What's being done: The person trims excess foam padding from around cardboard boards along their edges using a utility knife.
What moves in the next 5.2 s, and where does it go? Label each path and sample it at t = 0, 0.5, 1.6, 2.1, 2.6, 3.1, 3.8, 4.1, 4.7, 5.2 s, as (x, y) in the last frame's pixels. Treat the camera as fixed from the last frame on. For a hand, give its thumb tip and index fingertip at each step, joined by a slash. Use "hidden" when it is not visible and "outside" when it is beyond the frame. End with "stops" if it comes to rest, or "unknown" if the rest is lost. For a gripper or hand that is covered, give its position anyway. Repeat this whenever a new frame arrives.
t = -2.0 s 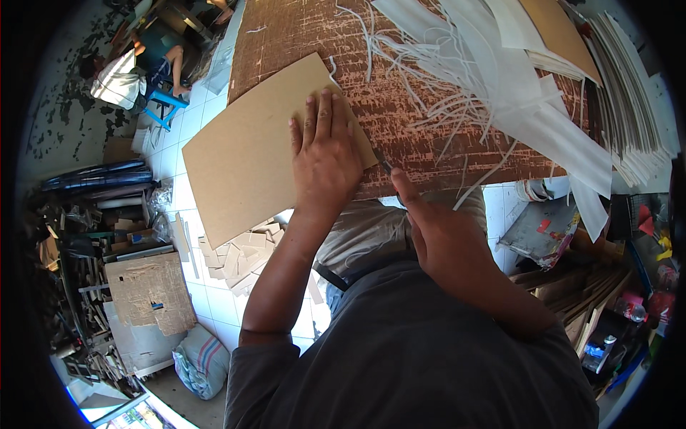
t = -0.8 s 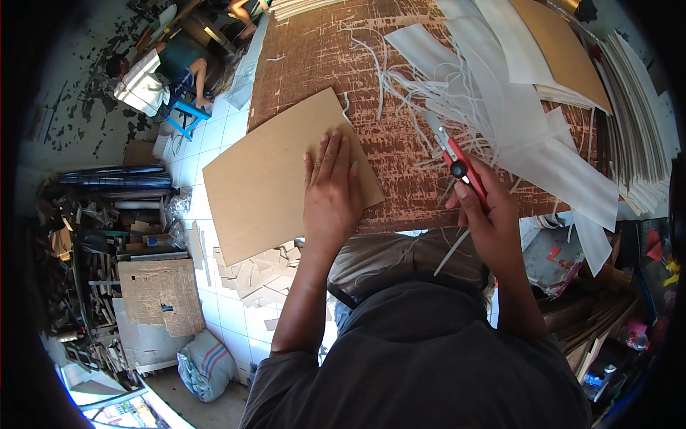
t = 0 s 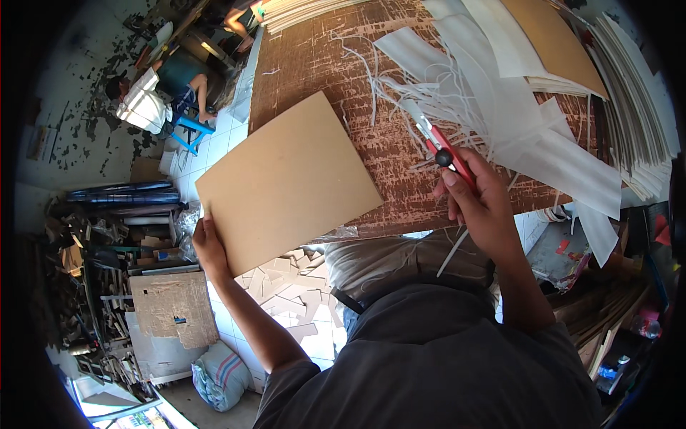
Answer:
foam-backed cardboard board: (287, 182) (265, 187) (308, 181) (325, 168) (314, 151) (317, 154) (283, 150) (256, 153) (275, 169) (296, 162)
red utility knife: (444, 148) (404, 130) (536, 75) (476, 123) (463, 134) (479, 128) (448, 124) stops
left hand: (206, 214)/(219, 225) (187, 233)/(198, 224) (208, 222)/(227, 224) (218, 216)/(236, 216) (212, 215)/(231, 216) (230, 223)/(230, 207) (225, 229)/(216, 206) (230, 230)/(220, 214) (285, 237)/(284, 218) (321, 238)/(337, 213)
right hand: (448, 172)/(441, 157) (385, 170)/(383, 156) (515, 90)/(525, 63) (448, 143)/(437, 129) (447, 155)/(440, 148) (457, 144)/(453, 131) (453, 142)/(462, 117) stops

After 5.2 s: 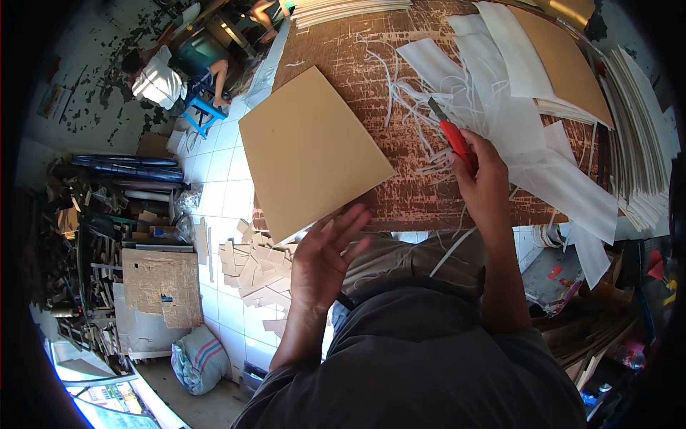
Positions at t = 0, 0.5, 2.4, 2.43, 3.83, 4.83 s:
foam-backed cardboard board: (309, 150) (309, 150) (314, 143) (317, 143) (655, 115) (643, 101)
left hand: (324, 225)/(341, 204) (257, 218)/(272, 227) (274, 230)/(282, 211) (276, 231)/(282, 211) (362, 215)/(367, 217) (352, 216)/(356, 214)
right hand: (455, 154)/(465, 131) (454, 155)/(464, 130) (397, 185)/(390, 166) (385, 192)/(377, 170) unknown

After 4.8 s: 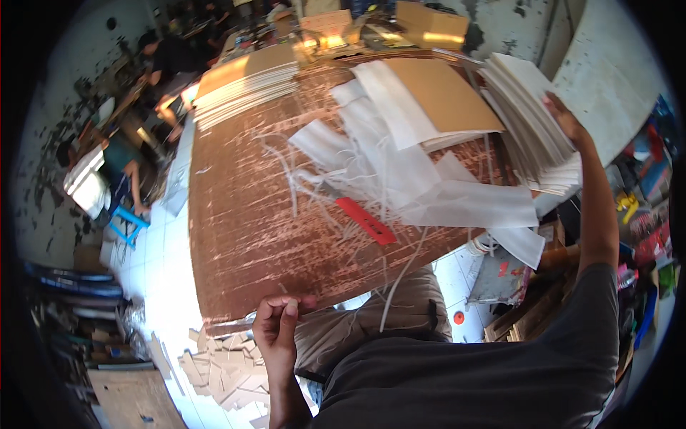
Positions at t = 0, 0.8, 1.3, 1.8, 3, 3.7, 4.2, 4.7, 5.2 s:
foam-backed cardboard board: (531, 86) (532, 85) (538, 85) (548, 92) stops
foam-backed cardboard board: (244, 66) (244, 66) (244, 66) (244, 66) (231, 72) (226, 70) (218, 29) (258, 179) (263, 234)
left hand: (291, 304)/(293, 300) (287, 300)/(290, 295) (278, 297)/(281, 291) (268, 288)/(264, 279) (298, 293)/(286, 273) (304, 295)/(289, 271) (298, 291)/(284, 270) (196, 273)/(216, 240) (242, 295)/(222, 266)
right hand: (546, 99)/(549, 92) (551, 92)/(563, 84) (551, 86)/(559, 77) (480, 42)/(493, 22) (267, 75)/(268, 59) (288, 65)/(281, 58) (299, 13)/(297, 16) (348, 156)/(330, 151) (344, 218)/(333, 186)

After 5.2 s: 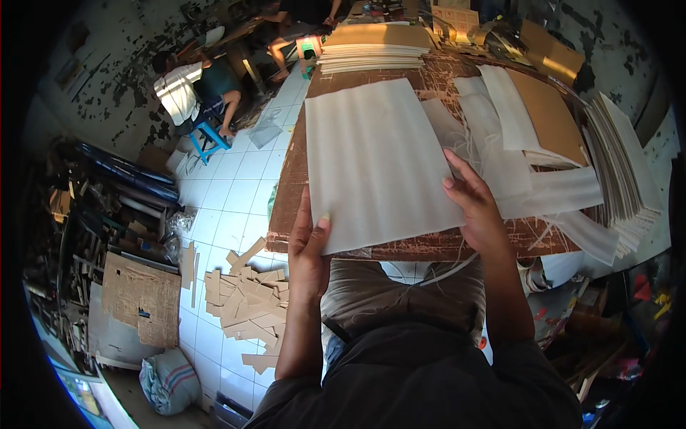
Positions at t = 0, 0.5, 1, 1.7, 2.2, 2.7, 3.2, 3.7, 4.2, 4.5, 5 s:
red utility knife: (457, 194) (457, 194) (457, 194) (457, 194) (457, 194) (457, 194) (452, 183) (446, 185) (470, 160) (468, 152) (462, 156)
foam-backed cardboard board: (377, 166) (373, 155) (328, 169) (376, 161) (363, 180) (352, 184) (353, 185) (346, 193) stops
left hand: (327, 218)/(314, 189) (349, 223)/(317, 186) (290, 246)/(290, 194) (388, 254)/(381, 198) (371, 260)/(369, 219) (330, 252)/(331, 232) (345, 195)/(342, 176) (354, 131)/(336, 119) stops
right hand: (445, 184)/(441, 156) (455, 187)/(447, 160) (404, 201)/(387, 184) (348, 232)/(330, 238) (334, 245)/(315, 239) (317, 297)/(312, 306) (462, 184)/(469, 176) (446, 199)/(458, 188) (470, 175)/(477, 172) (469, 166)/(471, 164) (460, 169)/(465, 159)

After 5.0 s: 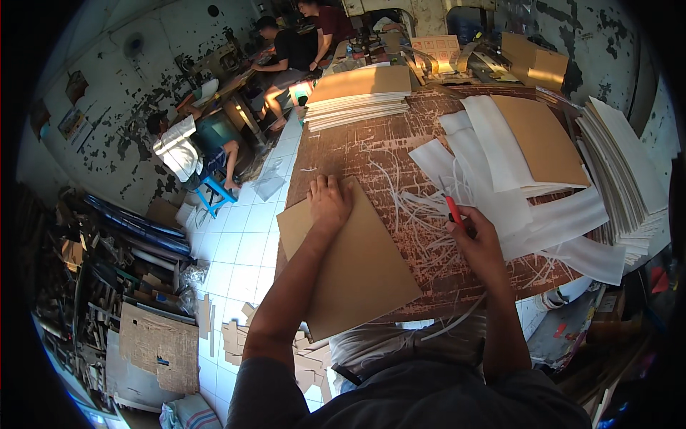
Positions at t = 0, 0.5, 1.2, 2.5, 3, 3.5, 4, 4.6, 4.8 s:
red utility knife: (452, 208) (456, 215) (454, 216) (370, 182) (368, 184) (375, 197) (401, 241) (405, 248) (405, 251)
left hand: (349, 187)/(333, 179) (349, 187)/(342, 182) (346, 187)/(341, 183) (373, 225)/(359, 203) stops
right hand: (451, 223)/(456, 209) (452, 225)/(451, 213) (451, 231)/(452, 213) (374, 190)/(369, 175) (372, 187)/(365, 174) (379, 200)/(370, 185) (408, 250)/(399, 227) (416, 261)/(407, 238) (415, 264)/(408, 239)

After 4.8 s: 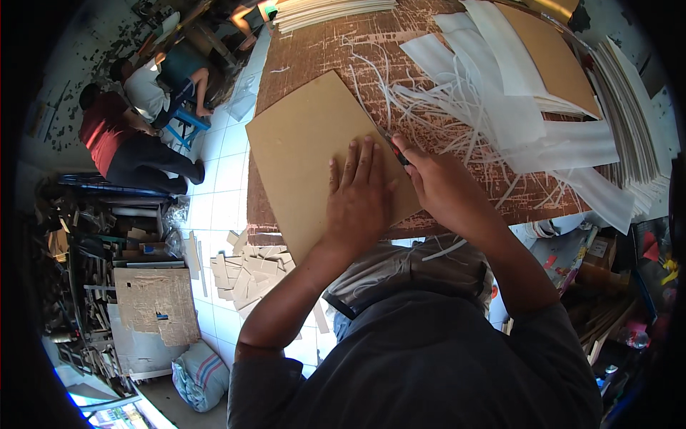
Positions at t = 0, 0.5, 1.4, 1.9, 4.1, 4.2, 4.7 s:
red utility knife: (400, 156) (422, 195) (444, 234) (446, 175) (447, 129) (436, 125) (442, 123)
foam-backed cardboard board: (326, 166) (329, 164) (335, 167) (331, 164) (312, 200) (309, 200) (283, 186)
left hand: (391, 183)/(375, 147) (393, 187)/(377, 150) (389, 183)/(375, 148) (374, 220)/(360, 177) (203, 245)/(218, 225) (211, 251)/(222, 231) (224, 259)/(226, 246)
right hand: (413, 170)/(404, 141) (442, 219)/(432, 177) (462, 281)/(454, 230) (451, 200)/(454, 176) (410, 162)/(438, 166) (402, 160)/(429, 164) (419, 145)/(423, 146)

